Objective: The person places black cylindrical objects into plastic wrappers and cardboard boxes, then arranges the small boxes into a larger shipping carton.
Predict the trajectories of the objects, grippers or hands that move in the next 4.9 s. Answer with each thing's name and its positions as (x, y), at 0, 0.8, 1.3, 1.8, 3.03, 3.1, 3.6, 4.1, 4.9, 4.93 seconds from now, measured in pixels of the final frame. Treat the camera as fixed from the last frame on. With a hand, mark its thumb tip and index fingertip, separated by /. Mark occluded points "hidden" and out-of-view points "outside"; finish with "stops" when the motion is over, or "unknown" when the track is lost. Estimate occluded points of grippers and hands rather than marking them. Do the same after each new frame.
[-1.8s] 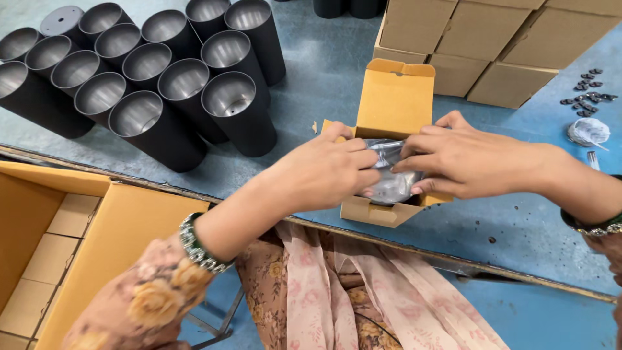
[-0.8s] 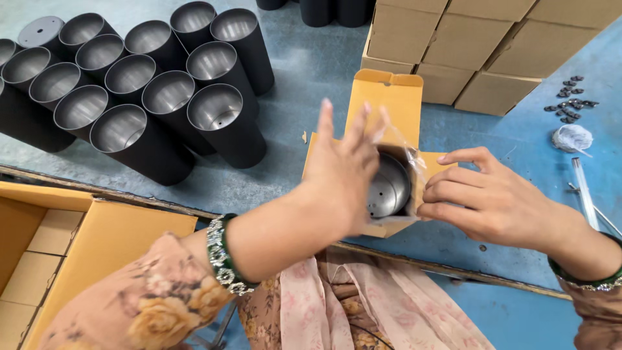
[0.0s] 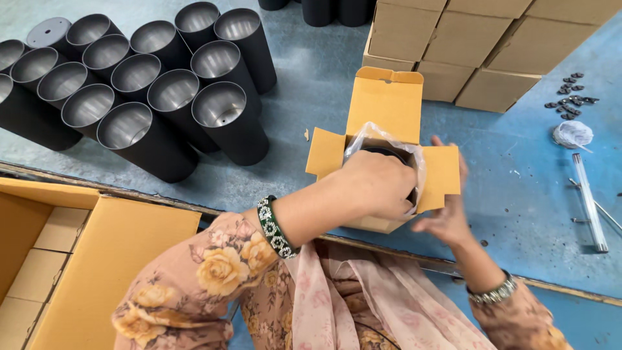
small cardboard box: (383, 180) (353, 178) (406, 169) (409, 166) (400, 153) (402, 154) (413, 164) (423, 170) (425, 165) (427, 164)
clear plastic bag: (387, 151) (354, 177) (423, 154) (433, 155) (420, 139) (422, 143) (433, 154) (443, 167) (447, 158) (447, 158)
black cylinder: (384, 165) (291, 174) (168, 159) (196, 147) (192, 135) (194, 135) (196, 114) (169, 68) (151, 52) (151, 52)
black cylinder: (231, 124) (231, 124) (231, 124) (231, 124) (231, 124) (231, 124) (231, 124) (231, 124) (241, 102) (235, 101)
black cylinder: (148, 142) (148, 142) (148, 142) (148, 142) (137, 138) (138, 138) (147, 119) (123, 70) stops
black cylinder: (226, 74) (226, 74) (226, 74) (226, 74) (226, 74) (226, 74) (226, 74) (226, 74) (226, 74) (214, 43)
black cylinder: (182, 107) (182, 107) (182, 107) (182, 107) (182, 107) (168, 87) (179, 66) (182, 31) (170, 15) (170, 15)
black cylinder: (138, 83) (138, 83) (138, 83) (138, 83) (138, 83) (133, 78) (139, 69) (134, 21) stops
black cylinder: (161, 48) (161, 48) (161, 48) (161, 48) (161, 48) (161, 48) (158, 35) outside stops
black cylinder: (198, 27) (198, 27) (198, 27) (198, 27) (198, 27) (198, 27) (200, 25) (214, 3) outside outside
black cylinder: (89, 113) (89, 113) (89, 113) (89, 113) (89, 113) (89, 113) (93, 120) (99, 112) (107, 112) (107, 112)
left hand: (405, 207)/(392, 195) (287, 232)/(277, 229) (182, 203)/(163, 190) (206, 159)/(198, 150) (236, 159)/(146, 164) (239, 157)/(149, 163) (238, 139)/(150, 141) (194, 99)/(132, 89) (293, 79)/(273, 59) (286, 74)/(266, 56)
right hand: (415, 229)/(450, 150) (350, 229)/(367, 147) (404, 209)/(437, 161) (414, 209)/(440, 170) (386, 204)/(419, 171) (386, 205)/(408, 176) (394, 212)/(401, 195) (402, 222)/(410, 201) (405, 215)/(417, 198) (405, 215)/(417, 198)

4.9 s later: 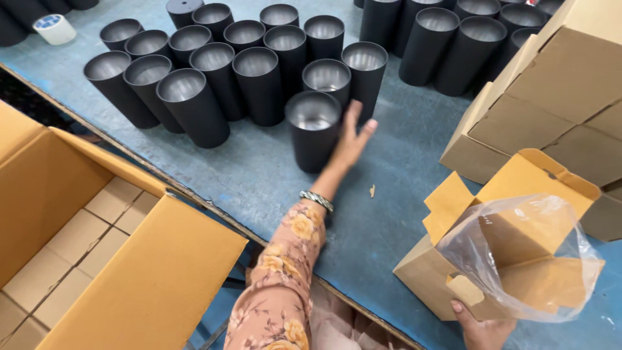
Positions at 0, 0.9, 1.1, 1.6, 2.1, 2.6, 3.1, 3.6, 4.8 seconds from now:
small cardboard box: (496, 258) (491, 261) (489, 262) (459, 250) (450, 258) (432, 263) (432, 268) (440, 272) (443, 274)
clear plastic bag: (520, 258) (516, 262) (512, 262) (479, 252) (463, 262) (438, 285) (417, 274) (423, 265) hidden
black cylinder: (314, 131) (271, 119) stops
black cylinder: (327, 83) (312, 92) stops
black cylinder: (364, 78) (364, 78) (352, 63) (349, 82) stops
left hand: (373, 122)/(358, 100) (402, 120)/(394, 100) (379, 102)/(365, 87) (395, 137)/(402, 125) (455, 317)/(483, 205) (422, 286)/(431, 286) (393, 240)/(407, 219) (422, 213)/(430, 198) (433, 304)/(447, 291)
right hand: (454, 302)/(472, 288) (454, 298)/(472, 281) (453, 295)/(470, 280) (436, 303)/(449, 288) (437, 314)/(505, 259) (425, 311)/(497, 269) (426, 308)/(463, 269) (442, 303)/(468, 272) (457, 313)/(488, 280)

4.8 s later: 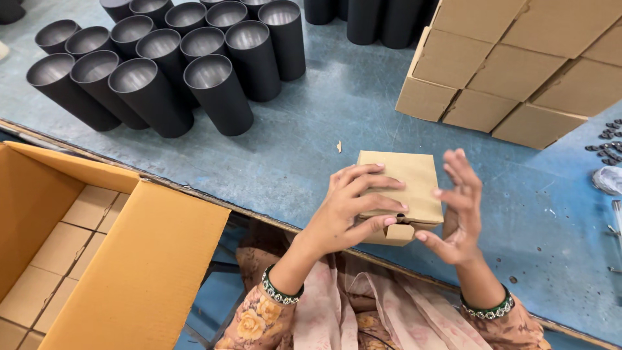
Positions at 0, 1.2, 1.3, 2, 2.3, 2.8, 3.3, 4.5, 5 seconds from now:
small cardboard box: (397, 196) (398, 198) (398, 198) (383, 194) (391, 206) (470, 18) hidden hidden hidden
large shipping carton: (87, 248) (87, 248) (87, 248) (87, 248) (87, 248) (87, 248) (87, 248) (87, 248) (40, 295)
left hand: (391, 225)/(402, 210) (385, 213)/(404, 209) (385, 214)/(404, 209) (360, 208)/(376, 188) (315, 168)/(321, 157) (322, 186)/(325, 180) (325, 183)/(329, 180) outside/(183, 311) (130, 322)/(104, 334)
right hand: (415, 229)/(435, 193) (402, 241)/(408, 238) (402, 239)/(408, 237) (395, 215)/(393, 189) (402, 228)/(359, 185) (440, 55)/outside unknown

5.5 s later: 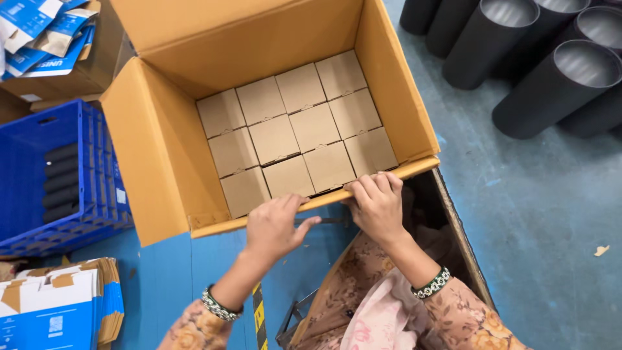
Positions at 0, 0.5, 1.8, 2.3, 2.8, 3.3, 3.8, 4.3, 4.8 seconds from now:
large shipping carton: (282, 126) (284, 121) (287, 104) (280, 110) (415, 168) stops
small cardboard box: (289, 179) (289, 179) (300, 173) (264, 134) hidden outside outside outside outside
left hand: (315, 217)/(304, 202) (307, 170)/(315, 160) (317, 183)/(303, 180) (237, 88)/(216, 113) (398, 333)/(356, 314) outside outside outside (563, 207)/(580, 220)
right hand: (346, 199)/(348, 188) (355, 197)/(352, 192) (356, 192)/(350, 185) (343, 165)/(345, 133) (454, 245)/(491, 209) outside outside outside outside

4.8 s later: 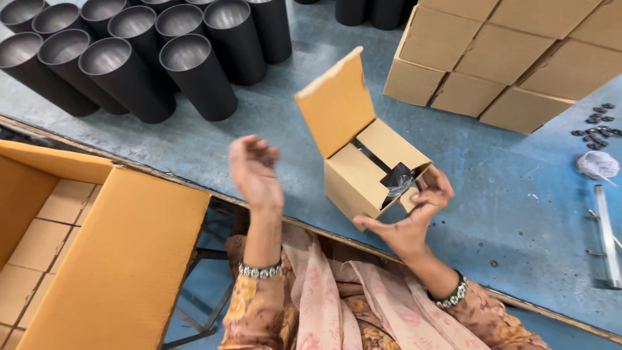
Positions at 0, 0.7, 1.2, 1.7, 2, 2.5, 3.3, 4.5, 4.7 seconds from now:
small cardboard box: (374, 173) (375, 185) (381, 184) (377, 187) (373, 190) (378, 189) (378, 190) (356, 207) (357, 193)
clear plastic bag: (398, 181) (373, 178) (373, 178) (373, 178) (386, 176) (386, 186) (388, 191) (358, 200) (365, 179)
black cylinder: hidden (378, 185) (378, 185) (378, 185) (378, 185) (378, 185) (378, 185) (354, 150) (276, 88)
left hand: (246, 144)/(266, 139) (349, 192)/(337, 174) (332, 196)/(328, 183) (340, 199)/(337, 186) (377, 200)/(363, 195) (352, 188)/(351, 181) (378, 147)/(383, 137) (312, 191)/(324, 177) (201, 110)/(197, 89)
right hand: (361, 216)/(419, 194) (397, 213)/(377, 175) (432, 200)/(452, 162) (462, 195)/(447, 168) (398, 210)/(389, 181) (428, 186)/(415, 171) (420, 221)/(427, 208) (363, 227)/(385, 146) (367, 227)/(384, 152)

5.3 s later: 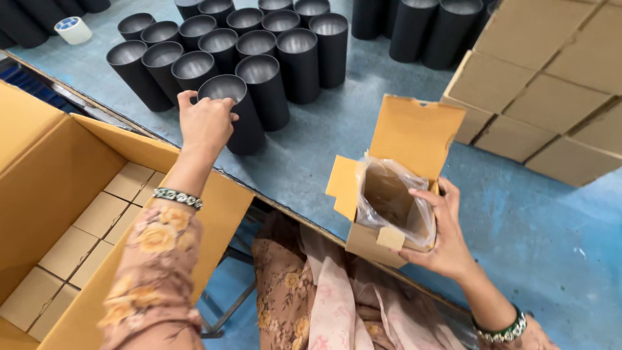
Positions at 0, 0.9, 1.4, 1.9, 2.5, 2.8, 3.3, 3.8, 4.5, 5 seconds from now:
small cardboard box: (391, 206) (396, 212) (397, 217) (398, 221) (388, 207) (394, 206) (403, 206) stops
clear plastic bag: (394, 199) (415, 218) (397, 212) hidden hidden hidden hidden hidden hidden hidden
left hand: (234, 113)/(229, 112) (398, 229)/(398, 222) (305, 150)/(320, 144) (388, 196)/(392, 171) (384, 216)/(379, 192) (393, 199)/(382, 181) (404, 229)/(403, 206) (397, 239)/(407, 227) (390, 228)/(408, 218) (393, 233)/(409, 220)
right hand: (397, 252)/(416, 193) (415, 257)/(457, 191) (457, 225)/(446, 209) (416, 199)/(422, 177) (437, 234)/(449, 217) (393, 241)/(404, 211) (405, 252)/(416, 257) (403, 254)/(417, 245) (405, 253)/(411, 255) (407, 255)/(412, 260)

